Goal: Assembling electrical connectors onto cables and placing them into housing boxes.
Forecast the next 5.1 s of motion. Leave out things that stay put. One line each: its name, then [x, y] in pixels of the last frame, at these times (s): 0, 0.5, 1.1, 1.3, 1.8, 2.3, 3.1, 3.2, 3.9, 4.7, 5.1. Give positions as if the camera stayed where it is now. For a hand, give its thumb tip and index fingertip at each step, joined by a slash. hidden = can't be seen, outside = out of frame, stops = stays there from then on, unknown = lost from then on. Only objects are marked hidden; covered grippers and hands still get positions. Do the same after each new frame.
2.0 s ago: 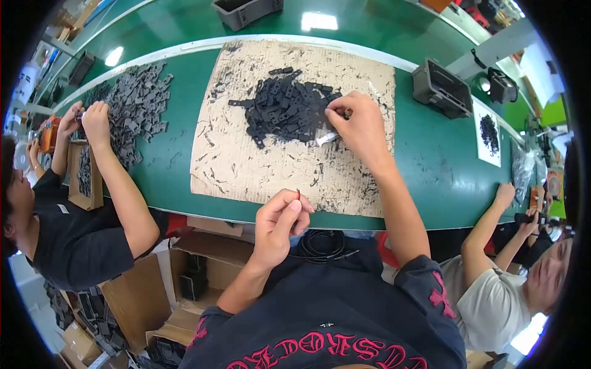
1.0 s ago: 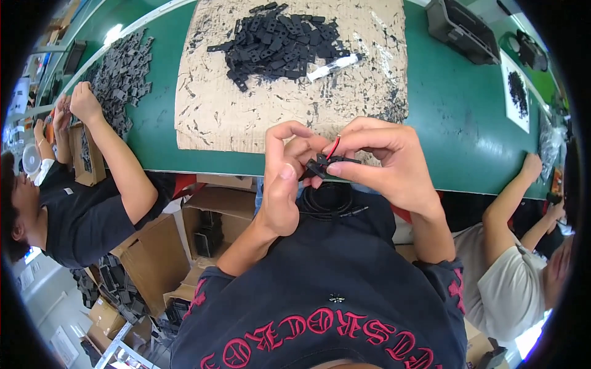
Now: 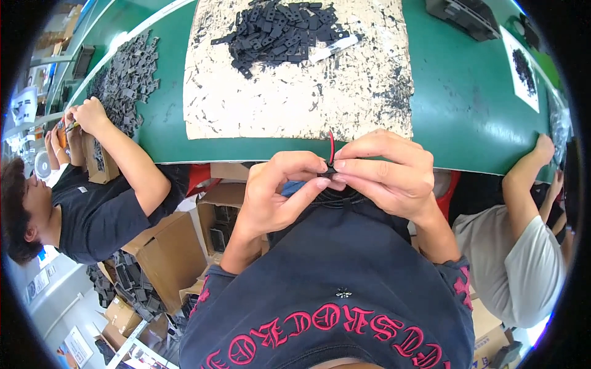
black coiled cable with red wire end: [336, 191] [338, 202] [341, 183] [341, 187] [333, 184] [338, 189] [336, 195] [336, 193] [341, 192] [330, 188] [348, 190]
small black connector plate: [329, 172] [323, 183] [298, 148] [288, 141] [326, 139] [342, 145] [344, 164] [343, 162] [348, 160] [342, 152] [297, 105]
white glue syringe: [333, 49] [333, 49] [333, 49] [347, 59] [393, 102] [395, 125] [396, 123] [397, 122] [406, 148] [433, 172] [355, 69]
left hand: [319, 179]/[315, 161] [315, 192]/[316, 168] [305, 162]/[307, 147] [290, 152]/[300, 134] [327, 151]/[339, 134] [342, 162]/[350, 139] [339, 179]/[360, 158] [337, 175]/[358, 155] [348, 175]/[338, 148] [335, 167]/[327, 141] [309, 116]/[310, 104]
right hand: [342, 177]/[343, 165] [342, 187]/[338, 178] [337, 116]/[328, 103] [332, 58]/[315, 45] [445, 67]/[423, 91] [450, 96]/[425, 122] [447, 83]/[427, 116] [446, 81]/[427, 113] [466, 121]/[440, 152] [489, 210]/[459, 192] [353, 113]/[360, 74]

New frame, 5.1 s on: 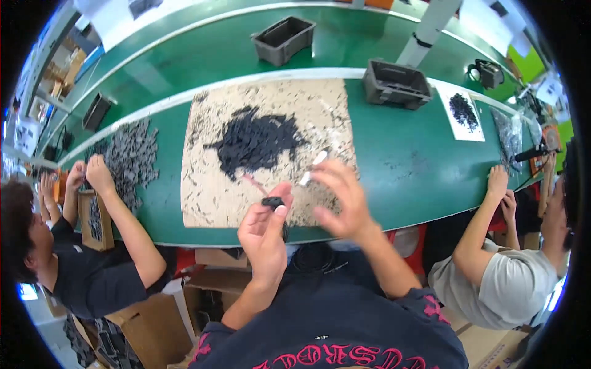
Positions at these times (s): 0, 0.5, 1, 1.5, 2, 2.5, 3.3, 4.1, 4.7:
black coiled cable with red wire end: [314, 258] [372, 243] [363, 229] [361, 237] [362, 247] [332, 266] [330, 265] [301, 269] [282, 269]
small black connector plate: [272, 202] [370, 173] [372, 175] [372, 173] [365, 170] [308, 154] [288, 160] [263, 181] [253, 193]
white glue syringe: [313, 168] [305, 153] stops
gray plastic housing box: [284, 40] [284, 40] [272, 26] [290, 80] [277, 92] [278, 154] [266, 171] [264, 180] [253, 189]
left hand: [281, 209]/[281, 201] [269, 87]/[270, 68] [272, 40]/[263, 31] [293, 64]/[284, 61] [263, 75]/[253, 90] [253, 128]/[260, 142] [241, 141]/[249, 155] [232, 167]/[246, 170] [226, 193]/[238, 194]
right hand: [313, 203]/[315, 175] [365, 184]/[369, 174] [371, 187]/[375, 174] [371, 185]/[375, 172] [366, 182]/[379, 165] [318, 169]/[326, 158] [301, 176]/[307, 164] [272, 190]/[274, 178] [261, 200]/[258, 188]

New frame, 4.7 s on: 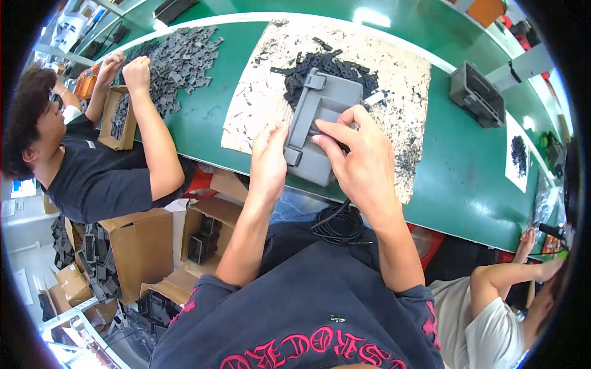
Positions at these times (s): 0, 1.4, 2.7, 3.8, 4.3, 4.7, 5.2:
black coiled cable with red wire end: [339, 224] [486, 258] [536, 142] stops
white glue syringe: [374, 99] [374, 99] [374, 99] [376, 71] [378, 80] [373, 82] [368, 85]
gray plastic housing box: [321, 125] [318, 91] [522, 195] stops
left hand: [281, 122]/[294, 127] [192, 64]/[203, 54] [336, 164]/[340, 164] [373, 71]/[376, 68] [361, 70]/[362, 57] [353, 68]/[357, 59] [351, 72]/[355, 63]
right hand: [322, 141]/[323, 127] [435, 255]/[450, 237] [376, 196]/[383, 181] [404, 79]/[388, 74] [392, 83]/[376, 87] [386, 86]/[372, 90] [383, 89]/[371, 91]

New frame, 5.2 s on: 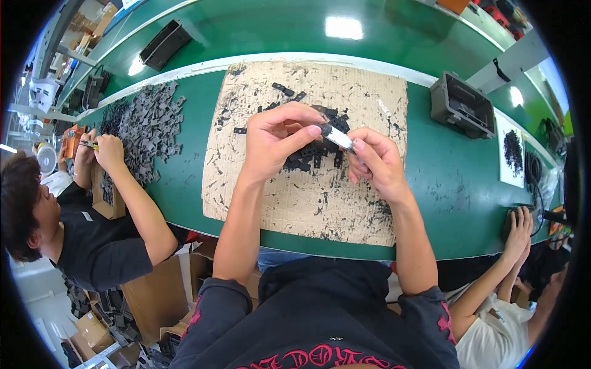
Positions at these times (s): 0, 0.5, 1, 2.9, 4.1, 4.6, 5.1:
white glue syringe: [339, 138] [341, 134] [338, 135] [351, 129] [361, 123] [354, 130] [351, 126]
left hand: [317, 132]/[320, 119] [311, 126]/[314, 113] [311, 124]/[313, 118] [305, 113]/[308, 111] [291, 103]/[304, 110] [322, 126]/[324, 113] [315, 113]/[318, 112]
right hand: [355, 142]/[342, 144] [358, 139]/[347, 142] [350, 141]/[345, 140] [359, 138]/[355, 126] [377, 128]/[363, 124] [363, 137]/[357, 124] [356, 139]/[359, 122]

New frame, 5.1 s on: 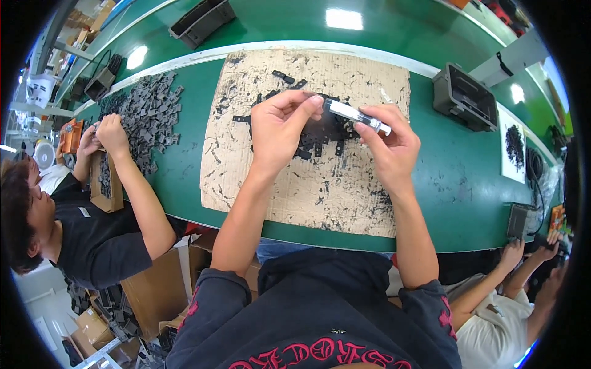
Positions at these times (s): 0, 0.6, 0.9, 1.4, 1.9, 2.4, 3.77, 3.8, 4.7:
white glue syringe: [353, 113] [372, 106] [375, 101] [373, 100] [350, 98] [357, 92] [374, 107] [367, 104] [377, 111]
gray plastic housing box: [202, 22] [202, 22] [202, 22] [202, 22] [202, 22] [202, 22] [202, 22] [202, 22] [270, 10]
left hand: [316, 100]/[319, 99] [276, 84]/[295, 110] [256, 84]/[299, 114] [303, 95]/[308, 88] [245, 89]/[268, 109] [224, 87]/[237, 85] [217, 168]/[217, 180] [216, 169]/[217, 178] [224, 170]/[216, 174]
right hand: [358, 127]/[361, 110] [385, 117]/[374, 106] [390, 113]/[378, 103] [390, 113]/[378, 102] [366, 105]/[359, 101] [375, 103]/[368, 93] [365, 106]/[372, 98] [351, 100]/[357, 91] [297, 16]/[296, 10]

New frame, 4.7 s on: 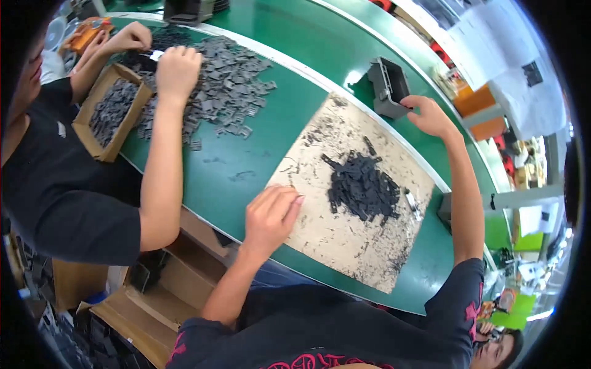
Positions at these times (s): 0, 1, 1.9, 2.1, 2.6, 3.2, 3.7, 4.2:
white glue syringe: [413, 204] [413, 204] [413, 204] [413, 204] [413, 204] [413, 207] [424, 193] [433, 193]
gray plastic housing box: [390, 88] [468, 198] [473, 211] stops
left hand: [301, 199]/[294, 200] [281, 189]/[281, 191] [285, 185]/[279, 185] [283, 188]/[278, 187] [261, 194]/[314, 178] [327, 205]/[330, 196] [363, 196]/[363, 156] [366, 186]/[361, 148]
right hand: [403, 108]/[402, 101] [473, 232]/[478, 224] [478, 227]/[484, 217] [470, 218]/[476, 208] [444, 233]/[447, 227] [421, 225]/[425, 220] [425, 208]/[425, 203] [434, 211]/[434, 201]

